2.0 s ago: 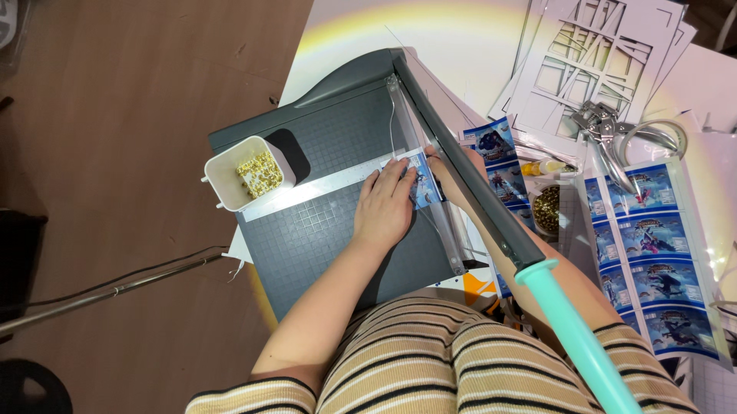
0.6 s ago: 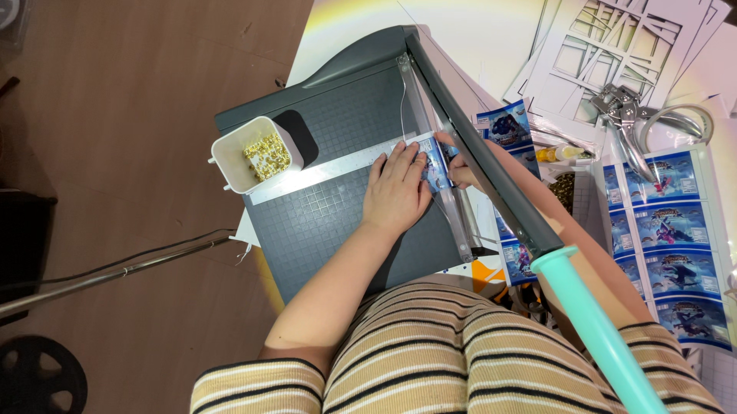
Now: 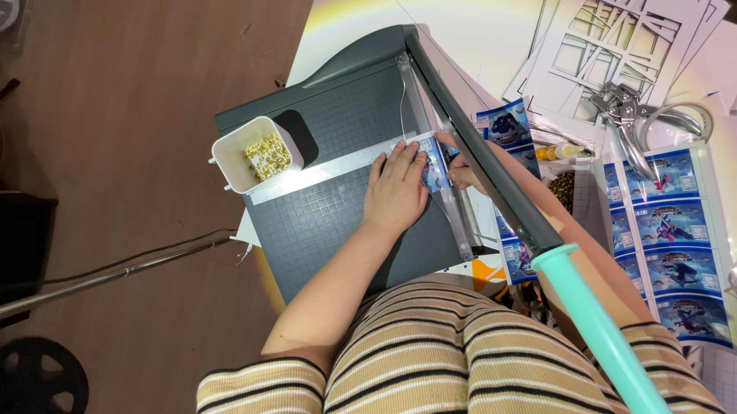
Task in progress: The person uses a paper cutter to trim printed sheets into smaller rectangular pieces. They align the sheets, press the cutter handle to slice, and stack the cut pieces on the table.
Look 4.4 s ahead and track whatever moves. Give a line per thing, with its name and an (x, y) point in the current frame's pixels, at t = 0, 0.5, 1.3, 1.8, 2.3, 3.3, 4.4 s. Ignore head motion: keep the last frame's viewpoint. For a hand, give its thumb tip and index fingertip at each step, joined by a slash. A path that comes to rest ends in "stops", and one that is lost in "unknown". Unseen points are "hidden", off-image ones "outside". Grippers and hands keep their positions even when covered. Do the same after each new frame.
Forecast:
paper cutter blade arm with teal handle: (553, 260) (553, 260) (553, 260) (553, 260) (522, 274) (541, 265) (550, 259)
blue printed card: (428, 163) (428, 163) (429, 163) (428, 160) (424, 165) (427, 169) (405, 188)
left hand: (421, 181)/(423, 155) (420, 181)/(424, 155) (421, 182)/(424, 155) (434, 182)/(423, 154) (433, 185)/(422, 156) (419, 186)/(421, 153) (395, 207)/(387, 177)
right hand: (452, 172)/(443, 132) (451, 172)/(443, 131) (451, 172)/(443, 140) (502, 165)/(492, 147) (551, 322)/(539, 285) (605, 333)/(566, 279) (454, 185)/(450, 170)

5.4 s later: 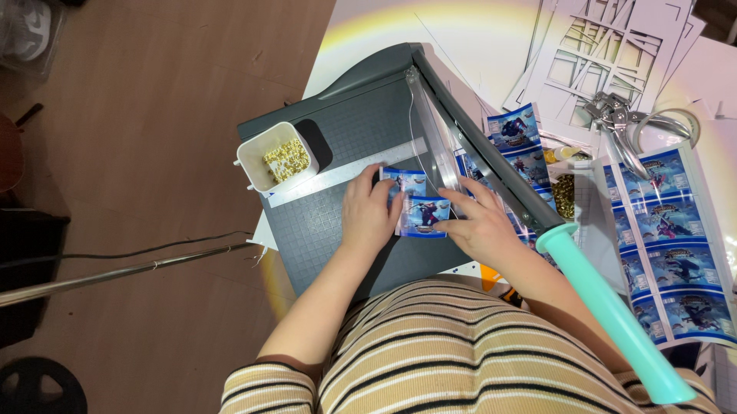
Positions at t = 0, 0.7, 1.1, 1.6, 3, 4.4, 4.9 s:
paper cutter blade arm with teal handle: (556, 239) (556, 239) (556, 239) (556, 239) (556, 239) (556, 239) (527, 266)
blue printed card: (404, 182) (387, 186) (390, 168) (399, 157) (397, 156) (396, 158) (393, 162)
blue printed card: (424, 216) (425, 209) (438, 186) (441, 176) (439, 175) stops
left hand: (401, 195)/(392, 183) (415, 215)/(423, 198) (430, 202)/(425, 177) (429, 190)/(430, 166) (428, 189)/(434, 167) stops
right hand: (447, 224)/(438, 227) (431, 223)/(430, 210) (458, 189)/(457, 180) (454, 170)/(450, 159) (456, 167)/(450, 154) (485, 172)/(475, 156) (540, 307)/(535, 272)

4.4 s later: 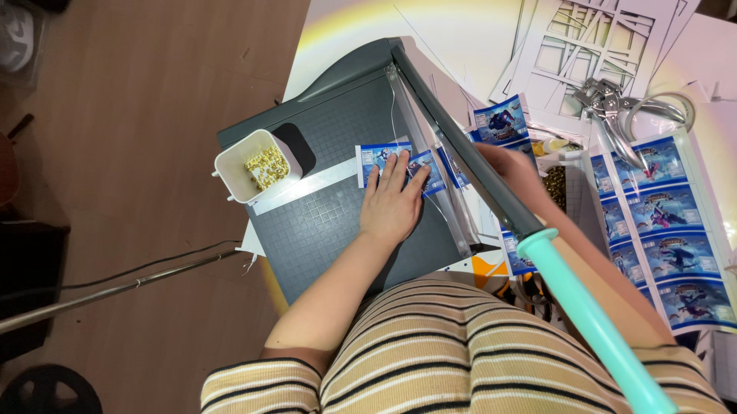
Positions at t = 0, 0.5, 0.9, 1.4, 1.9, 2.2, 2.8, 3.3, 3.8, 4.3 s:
paper cutter blade arm with teal handle: (537, 245) (516, 268) (494, 269) (528, 254) stops
blue printed card: (381, 159) (379, 164) (380, 164) (374, 166) (327, 189) (322, 173) (343, 178) (343, 178) (354, 183) (396, 250)
blue printed card: (424, 174) (422, 175) (427, 175) (423, 178) (386, 193) (373, 203) (360, 197) (370, 192) (360, 201) (381, 206)
blue printed card: hidden hidden hidden hidden hidden hidden (443, 211) (407, 213) (409, 204) (419, 216)
left hand: (419, 189)/(428, 166) (418, 194)/(425, 168) (417, 195)/(426, 168) (413, 194)/(416, 163) (385, 211)/(361, 168) (373, 221)/(333, 176) (353, 209)/(332, 174) (378, 211)/(382, 202) (362, 217)/(321, 170) (392, 223)/(381, 198)
right hand: (472, 171)/(463, 154) (530, 310)/(525, 274) (497, 304)/(495, 273) (572, 249)/(554, 235) (479, 179)/(482, 168) (487, 184)/(495, 182) (436, 239)/(445, 236) (403, 247)/(400, 234) (431, 217)/(419, 218) (423, 224)/(432, 189)

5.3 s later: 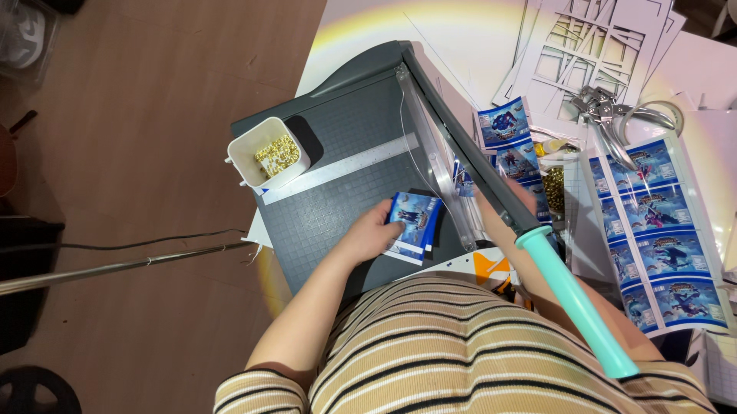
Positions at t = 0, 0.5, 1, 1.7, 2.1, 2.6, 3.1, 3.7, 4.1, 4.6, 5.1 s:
white cup of gold eyelets: (268, 153) (268, 153) (268, 153) (268, 153) (268, 153) (268, 153) (268, 153) (268, 153) (268, 153) (277, 162) (264, 168)
blue printed card: (412, 223) (394, 215) (385, 214) (378, 213) hidden hidden hidden hidden hidden hidden hidden
blue printed card: (464, 179) (455, 181) (457, 173) (458, 186) (390, 246) (380, 244) (380, 233) (381, 226) (380, 228) stops
blue printed card: hidden hidden hidden (259, 191) (259, 191) (259, 191) (259, 191) (261, 190) (262, 189) (240, 177) (191, 179)
left hand: (405, 229)/(406, 216) (387, 220)/(389, 205) (379, 225)/(381, 209) (371, 223)/(372, 205) (393, 232)/(403, 216) (377, 216)/(386, 204) (390, 232)/(362, 199) (302, 182)/(244, 159) (250, 164)/(234, 163) (244, 186)/(234, 184) (174, 207)/(158, 209)
right hand: (478, 195)/(482, 180) (470, 184)/(485, 166) (495, 186)/(502, 171) (483, 182)/(490, 170) (422, 257)/(430, 257) (393, 233)/(408, 187) (403, 218)/(404, 201) (411, 214)/(413, 196) (411, 214)/(414, 199) (411, 214)/(412, 201) (411, 213)/(410, 204)

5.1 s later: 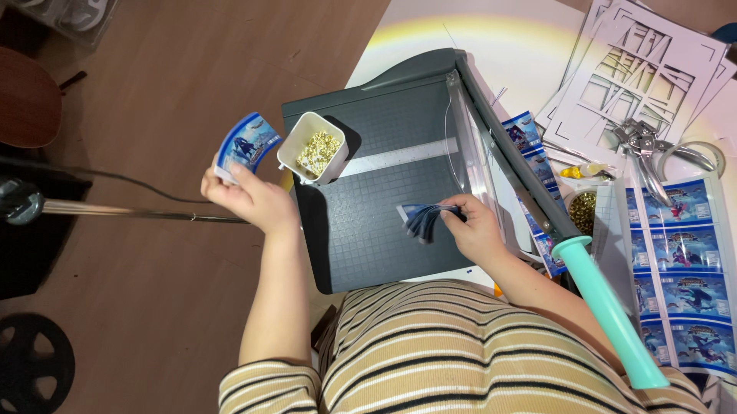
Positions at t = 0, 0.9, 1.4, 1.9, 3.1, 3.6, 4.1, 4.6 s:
white cup of gold eyelets: (312, 148) (312, 148) (312, 148) (312, 148) (407, 163) (407, 166) (348, 137) (320, 125)
blue printed card: (246, 146) (430, 206) (430, 216) (415, 201) (431, 197) (436, 186) (383, 157) (356, 145)
long strip of blue printed cards: (545, 181) (545, 181) (545, 181) (545, 181) (545, 181) (545, 181) (551, 186) (562, 198)
left hand: (230, 168)/(216, 168) (410, 220)/(411, 208) (437, 229)/(419, 203) (404, 209)/(391, 183) (403, 192)/(406, 190) (455, 242)/(458, 205) (409, 207)/(404, 172) (385, 191)/(382, 165)
right hand: (444, 213)/(444, 204) (444, 209)/(453, 197) (442, 222)/(452, 186) (441, 214)/(436, 191) (441, 206)/(439, 189) (470, 229)/(466, 212) (537, 223)/(557, 196) (573, 213)/(580, 183)

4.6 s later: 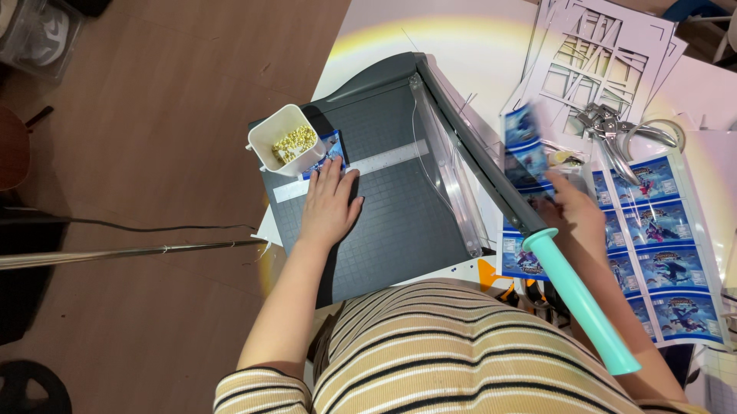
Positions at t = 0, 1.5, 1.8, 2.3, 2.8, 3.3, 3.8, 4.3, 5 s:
long strip of blue printed cards: (526, 190) (367, 221) (376, 216) (382, 211) (411, 199) (406, 195) (404, 190) stops
left hand: (360, 198)/(354, 173) (398, 236)/(402, 203) (409, 233)/(410, 199) (433, 224)/(429, 185) (432, 203)/(435, 176) (432, 204)/(435, 176) (435, 191)/(434, 178) stops
right hand: (543, 202)/(547, 171) (413, 257)/(408, 235) (414, 252)/(417, 231) (440, 221)/(443, 199) (475, 178)/(476, 174) (483, 168)/(474, 155) (486, 167)/(477, 153) (483, 166)/(475, 151) (482, 162)/(476, 147)

